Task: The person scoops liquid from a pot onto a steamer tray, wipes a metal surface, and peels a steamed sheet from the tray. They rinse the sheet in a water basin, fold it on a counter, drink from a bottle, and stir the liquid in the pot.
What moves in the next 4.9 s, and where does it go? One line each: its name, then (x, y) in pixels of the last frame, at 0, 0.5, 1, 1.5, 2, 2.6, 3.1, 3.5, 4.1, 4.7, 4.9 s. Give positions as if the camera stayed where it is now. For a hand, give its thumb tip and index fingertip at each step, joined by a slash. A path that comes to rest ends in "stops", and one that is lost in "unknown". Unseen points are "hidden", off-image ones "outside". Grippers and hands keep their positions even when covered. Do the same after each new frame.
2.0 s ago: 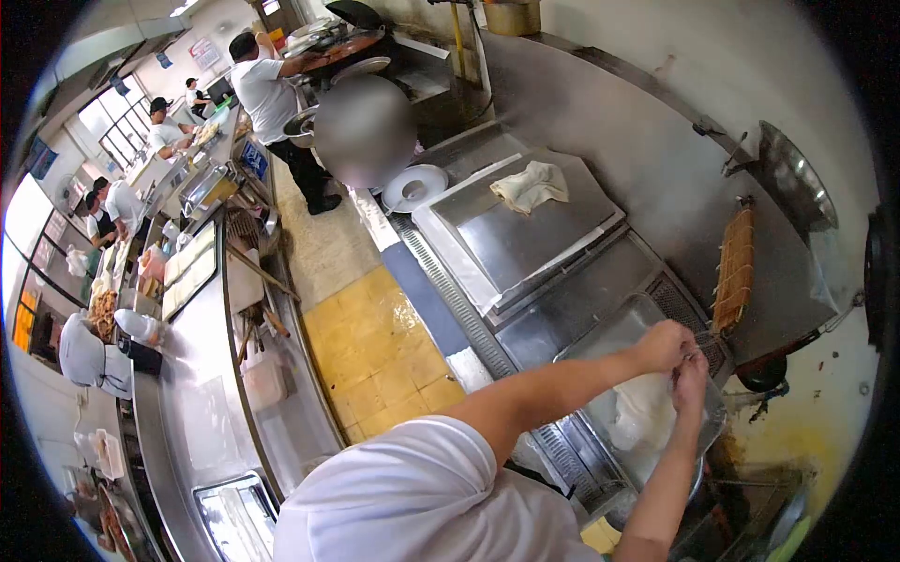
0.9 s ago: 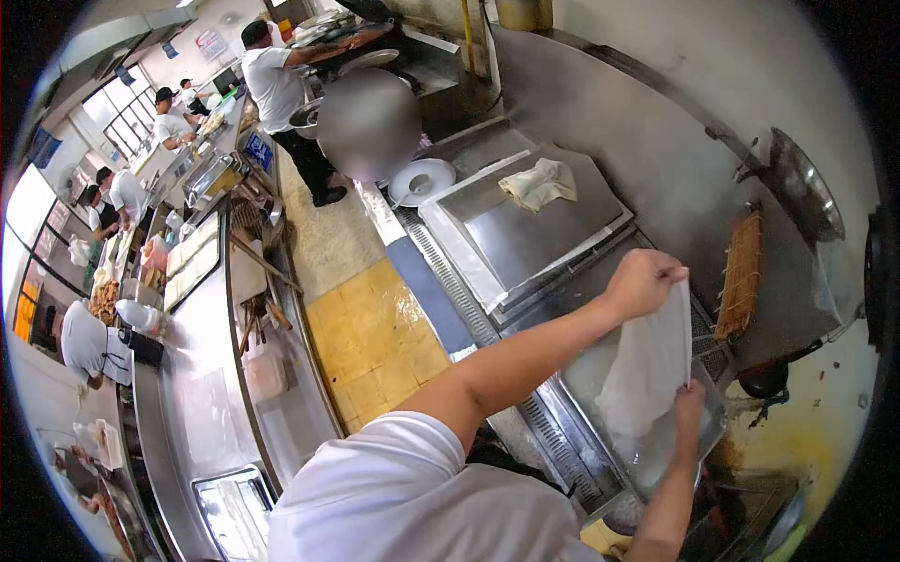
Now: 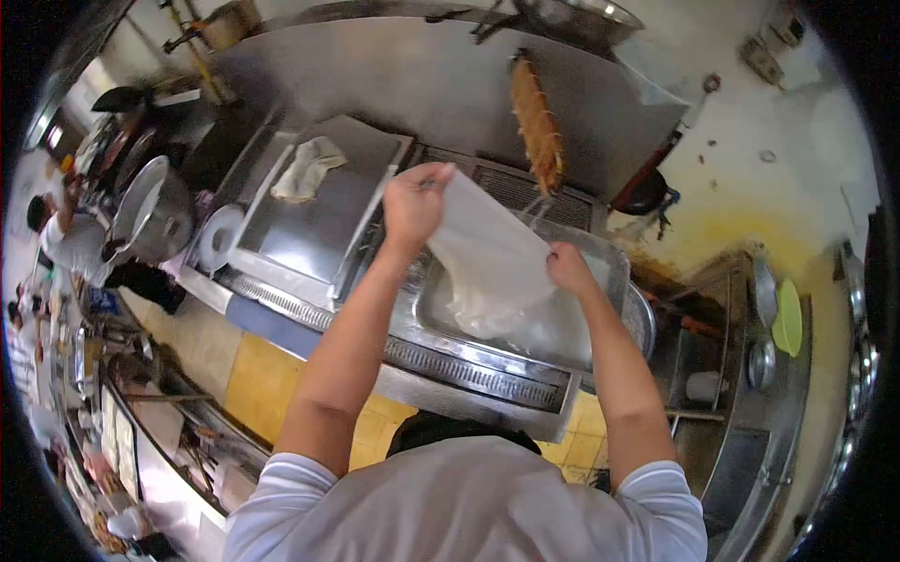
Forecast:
thin white steaming cloth: (488, 260) (484, 263) (481, 268) (506, 287) (579, 285) (545, 287) (543, 267) (530, 274) (517, 278) stops
left hand: (450, 175)/(451, 169) (420, 177)/(432, 158) (403, 167)/(407, 159) (489, 208)/(489, 202) (530, 287)/(527, 286) (434, 211)/(424, 221) (493, 292)/(502, 264) (454, 301)/(456, 296) (456, 331)/(455, 316) (362, 437)/(353, 426) (316, 472)/(307, 463)
right hand: (553, 256)/(545, 255) (561, 272)/(557, 266) (565, 276)/(563, 270) (559, 260)/(557, 261) (680, 230)/(673, 232) (692, 303)/(688, 307) (573, 316)/(572, 294) (581, 327)/(582, 313) (552, 291)/(549, 287) (530, 213)/(528, 217) (515, 224)/(515, 237)

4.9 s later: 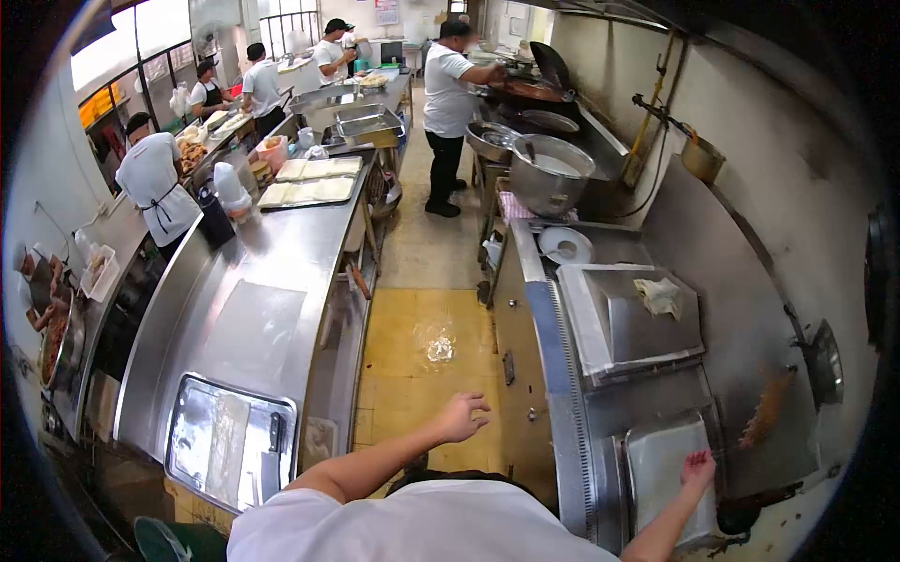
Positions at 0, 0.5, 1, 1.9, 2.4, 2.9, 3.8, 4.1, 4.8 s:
steamed rice sheet: (255, 323) (255, 323) (255, 323) (255, 323) (255, 323) (255, 323) (267, 339) (262, 335) (259, 332)
left hand: (487, 421)/(487, 410) (377, 395)/(378, 391) (345, 372)/(340, 364) (350, 306)/(345, 303) (335, 307)/(330, 307) (251, 322)/(248, 325) (204, 344)/(203, 350) (206, 340)/(205, 345) (199, 338)/(199, 345)
right hand: (712, 447)/(707, 453) (594, 353)/(599, 354) (461, 294)/(462, 298) (450, 286)/(456, 289) (431, 303)/(436, 306) (339, 265)/(334, 249) (267, 259)/(262, 252) (216, 288)/(211, 286) (230, 289)/(231, 295)

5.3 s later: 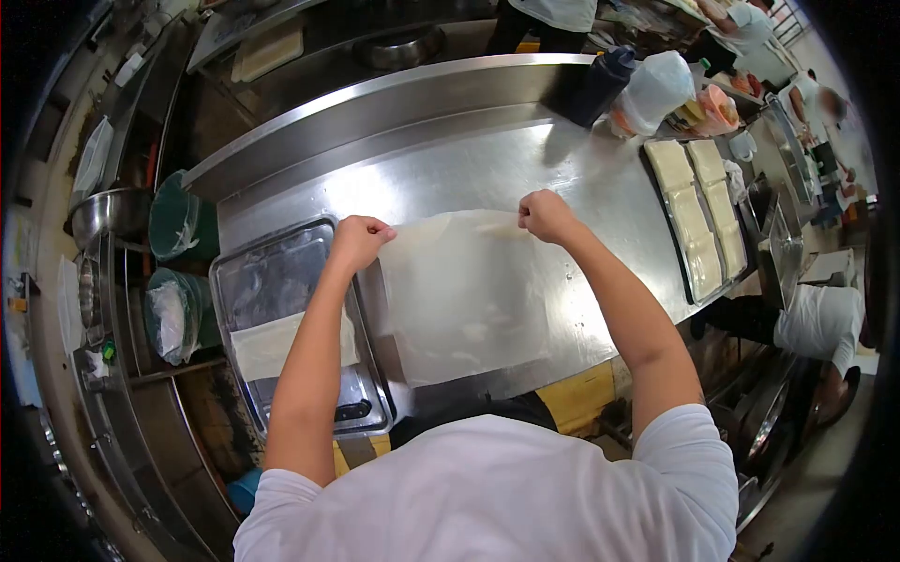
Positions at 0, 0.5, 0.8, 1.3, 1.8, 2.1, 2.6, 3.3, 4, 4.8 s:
steamed rice sheet: (465, 296) (468, 316) (463, 320) (468, 320) (461, 317) (461, 319) (470, 320) (472, 325) (479, 367) (476, 368)
left hand: (393, 235)/(385, 231) (388, 328)/(392, 321) (389, 323)/(390, 317) (372, 308)/(369, 298) (399, 289)/(390, 279) (402, 289)/(396, 283) (406, 291)/(399, 289) (401, 317)/(396, 309) (408, 411)/(406, 400) (409, 378)/(402, 366)
right hand: (525, 221)/(526, 220) (546, 300)/(544, 294) (487, 302)/(499, 268) (403, 319)/(416, 281) (506, 282)/(530, 260) (453, 269)/(459, 246) (521, 277)/(514, 274) (546, 290)/(545, 287) (555, 381)/(552, 372) (414, 374)/(413, 362)

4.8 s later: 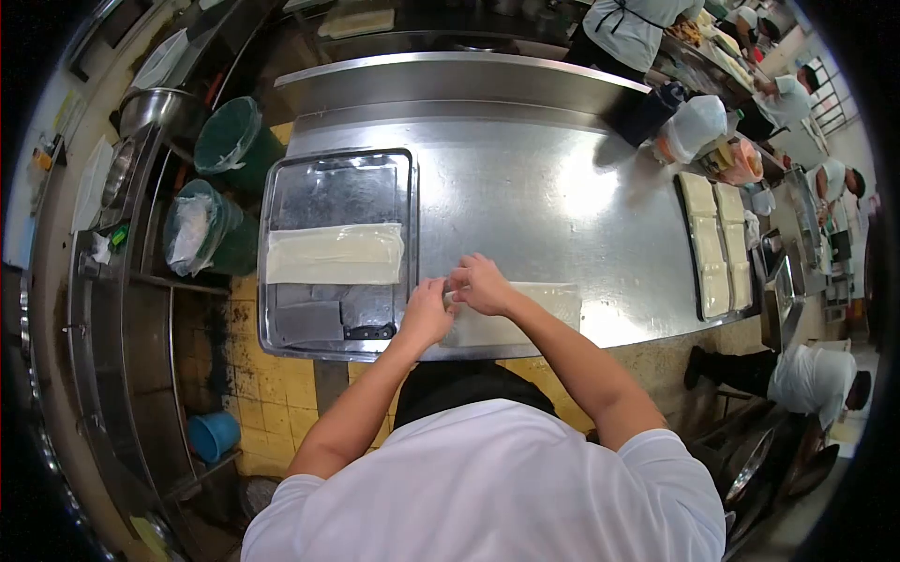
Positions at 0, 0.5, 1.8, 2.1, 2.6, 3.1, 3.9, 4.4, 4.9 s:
steamed rice sheet: (512, 312) (513, 311) (451, 308) (357, 282) (326, 255) stops
left hand: (450, 301)/(446, 289) (458, 295)/(446, 304) (378, 254)/(370, 262) (281, 255)/(281, 263) (259, 233)/(261, 239) (265, 234)/(267, 237) (256, 257)/(251, 246) (339, 279)/(343, 268) (457, 500)/(451, 492)
right hand: (456, 299)/(458, 288) (545, 340)/(549, 328) (531, 325)/(518, 315) (421, 270)/(412, 263) (373, 238)/(370, 233) (376, 237)/(373, 234) (415, 271)/(422, 264) (429, 334)/(436, 327) (464, 505)/(465, 498)

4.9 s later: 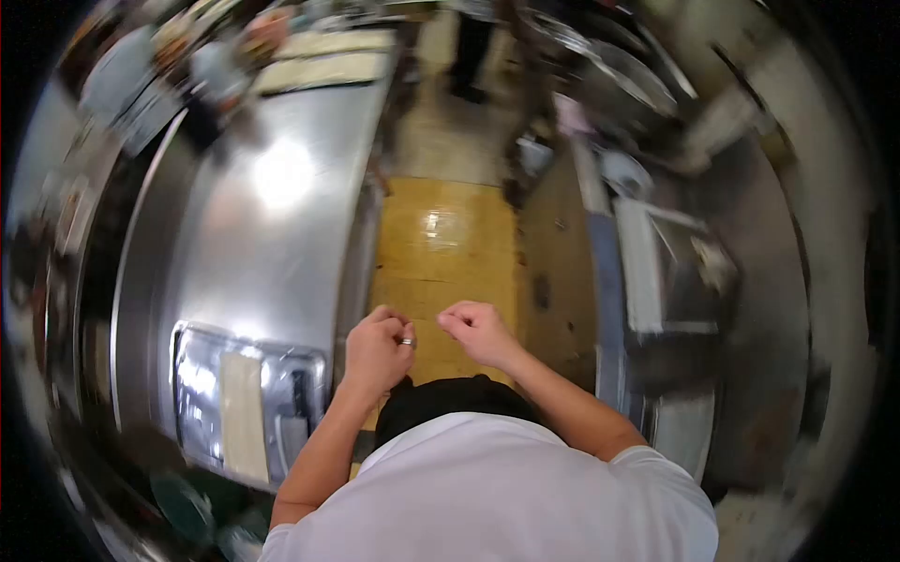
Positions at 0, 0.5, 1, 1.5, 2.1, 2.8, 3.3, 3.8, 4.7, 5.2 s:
dark navy bottle: (201, 124) (201, 124) (201, 124) (201, 124) (201, 124) (201, 124) (201, 124) (201, 124) (202, 116) (244, 107)
dark navy bottle cap: (184, 95) (184, 95) (184, 95) (184, 95) (184, 95) (184, 95) (184, 95) (184, 95) (187, 95) (226, 84)
left hand: (416, 328)/(409, 334) (635, 399)/(642, 385) (642, 399)/(640, 394) (694, 367)/(687, 398) (599, 318)/(593, 337) (403, 276)/(391, 270) (412, 201)/(400, 195) (331, 114)/(317, 120) (202, 86)/(177, 98) (237, 83)/(216, 91)
right hand: (441, 323)/(441, 321) (667, 397)/(667, 394) (681, 418)/(678, 421) (676, 380)/(678, 368) (586, 321)/(577, 318) (406, 246)/(410, 247) (415, 172)/(412, 168) (410, 105)/(405, 94) (224, 72)/(221, 73) (218, 77)/(230, 71)

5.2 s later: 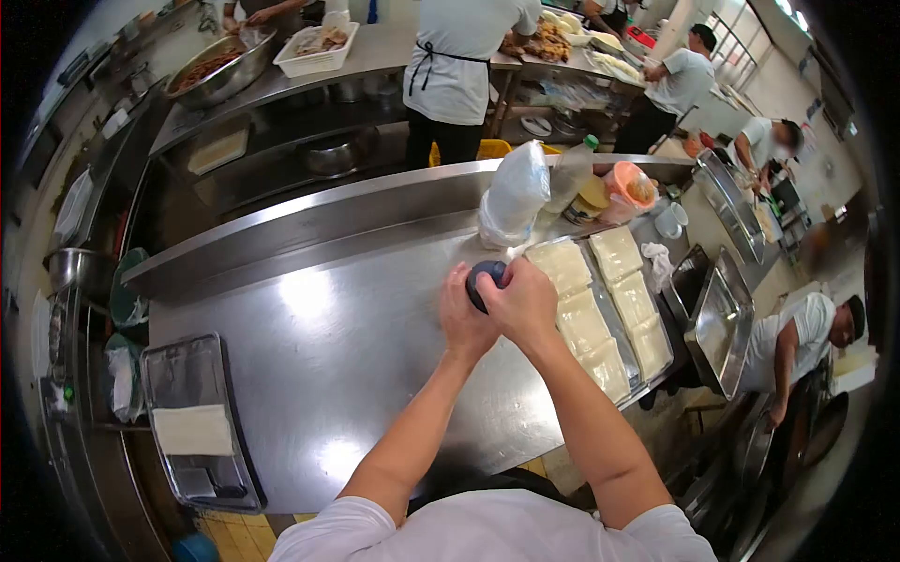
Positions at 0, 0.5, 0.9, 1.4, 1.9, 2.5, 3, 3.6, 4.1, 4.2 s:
dark navy bottle: (482, 294) (482, 294) (487, 299) (505, 351) (530, 455) (545, 507) (547, 459) (589, 450) (641, 500) (645, 504)
dark navy bottle cap: (487, 278) (503, 293) (513, 294) (603, 347) hidden hidden hidden hidden hidden hidden
left hand: (498, 293)/(467, 271) (520, 312)/(485, 277) (524, 322)/(489, 282) (539, 392)/(510, 338) (587, 526)/(579, 515) unknown
right hand: (482, 277)/(505, 283) (514, 293)/(510, 284) (523, 293)/(537, 293) (617, 342)/(622, 345) (538, 423)/(534, 405) (516, 426)/(506, 410) (510, 414)/(499, 396) stops

